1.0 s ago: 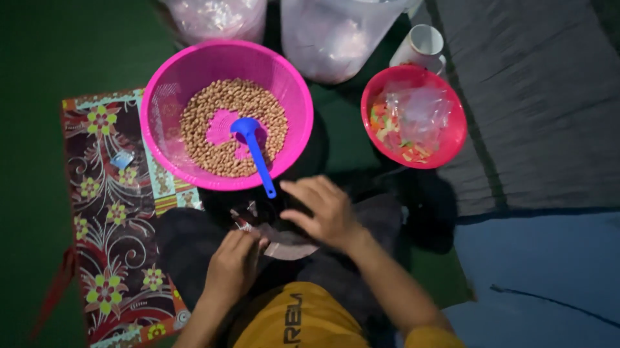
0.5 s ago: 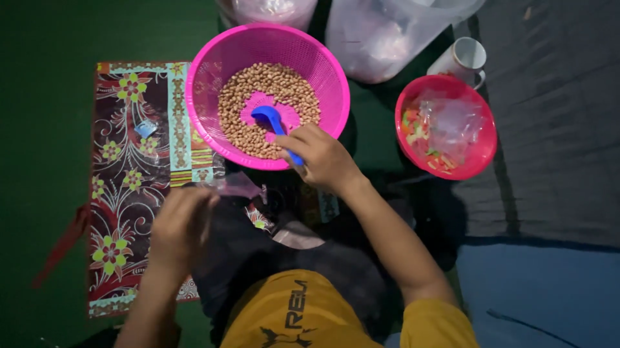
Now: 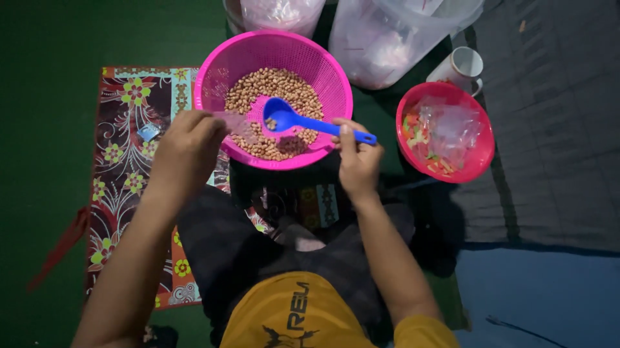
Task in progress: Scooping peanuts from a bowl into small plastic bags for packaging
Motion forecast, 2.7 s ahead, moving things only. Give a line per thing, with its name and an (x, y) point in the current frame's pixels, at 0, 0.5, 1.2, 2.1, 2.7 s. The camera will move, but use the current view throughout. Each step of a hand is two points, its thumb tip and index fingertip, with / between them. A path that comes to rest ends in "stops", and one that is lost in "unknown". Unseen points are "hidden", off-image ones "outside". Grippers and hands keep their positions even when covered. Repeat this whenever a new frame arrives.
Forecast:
blue plastic scoop: (298, 120) (278, 112) (296, 132) (289, 134) (289, 134)
small clear plastic bag: (234, 124) (257, 122) (259, 142) (300, 209) (296, 215)
left hand: (225, 129)/(223, 129) (248, 128)/(249, 123) (258, 147)/(259, 141) (293, 208)/(294, 208) (287, 214)/(287, 209)
right hand: (343, 126)/(334, 120) (308, 154)/(303, 138) (324, 162)/(305, 145) (307, 202)/(308, 201) (307, 201)/(307, 204)

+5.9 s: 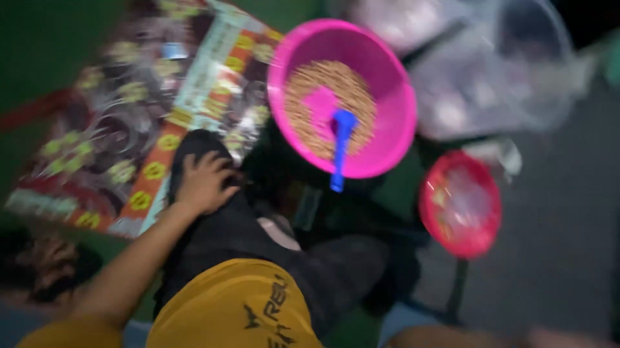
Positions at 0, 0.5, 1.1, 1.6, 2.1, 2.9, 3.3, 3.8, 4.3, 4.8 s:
small clear plastic bag: hidden hidden (457, 219) (414, 224) (333, 228) (311, 214) (310, 215) (314, 211) (315, 211) (315, 216)
left hand: (237, 187)/(233, 175) (240, 188)/(234, 173) (238, 185)/(235, 174) (286, 227)/(290, 205) (315, 234)/(313, 232) (311, 243)/(307, 243) (296, 228)/(296, 226) (297, 238)/(306, 232) (297, 234)/(299, 230) (298, 232)/(301, 228)
right hand: (597, 249)/(611, 248) (446, 215)/(465, 209) (466, 211)/(469, 213) (430, 233)/(429, 235) (350, 235)/(348, 237) (312, 236)/(312, 232) (311, 235)/(310, 238) (319, 230)/(317, 234) (319, 227)/(317, 230) (332, 208)/(349, 190)

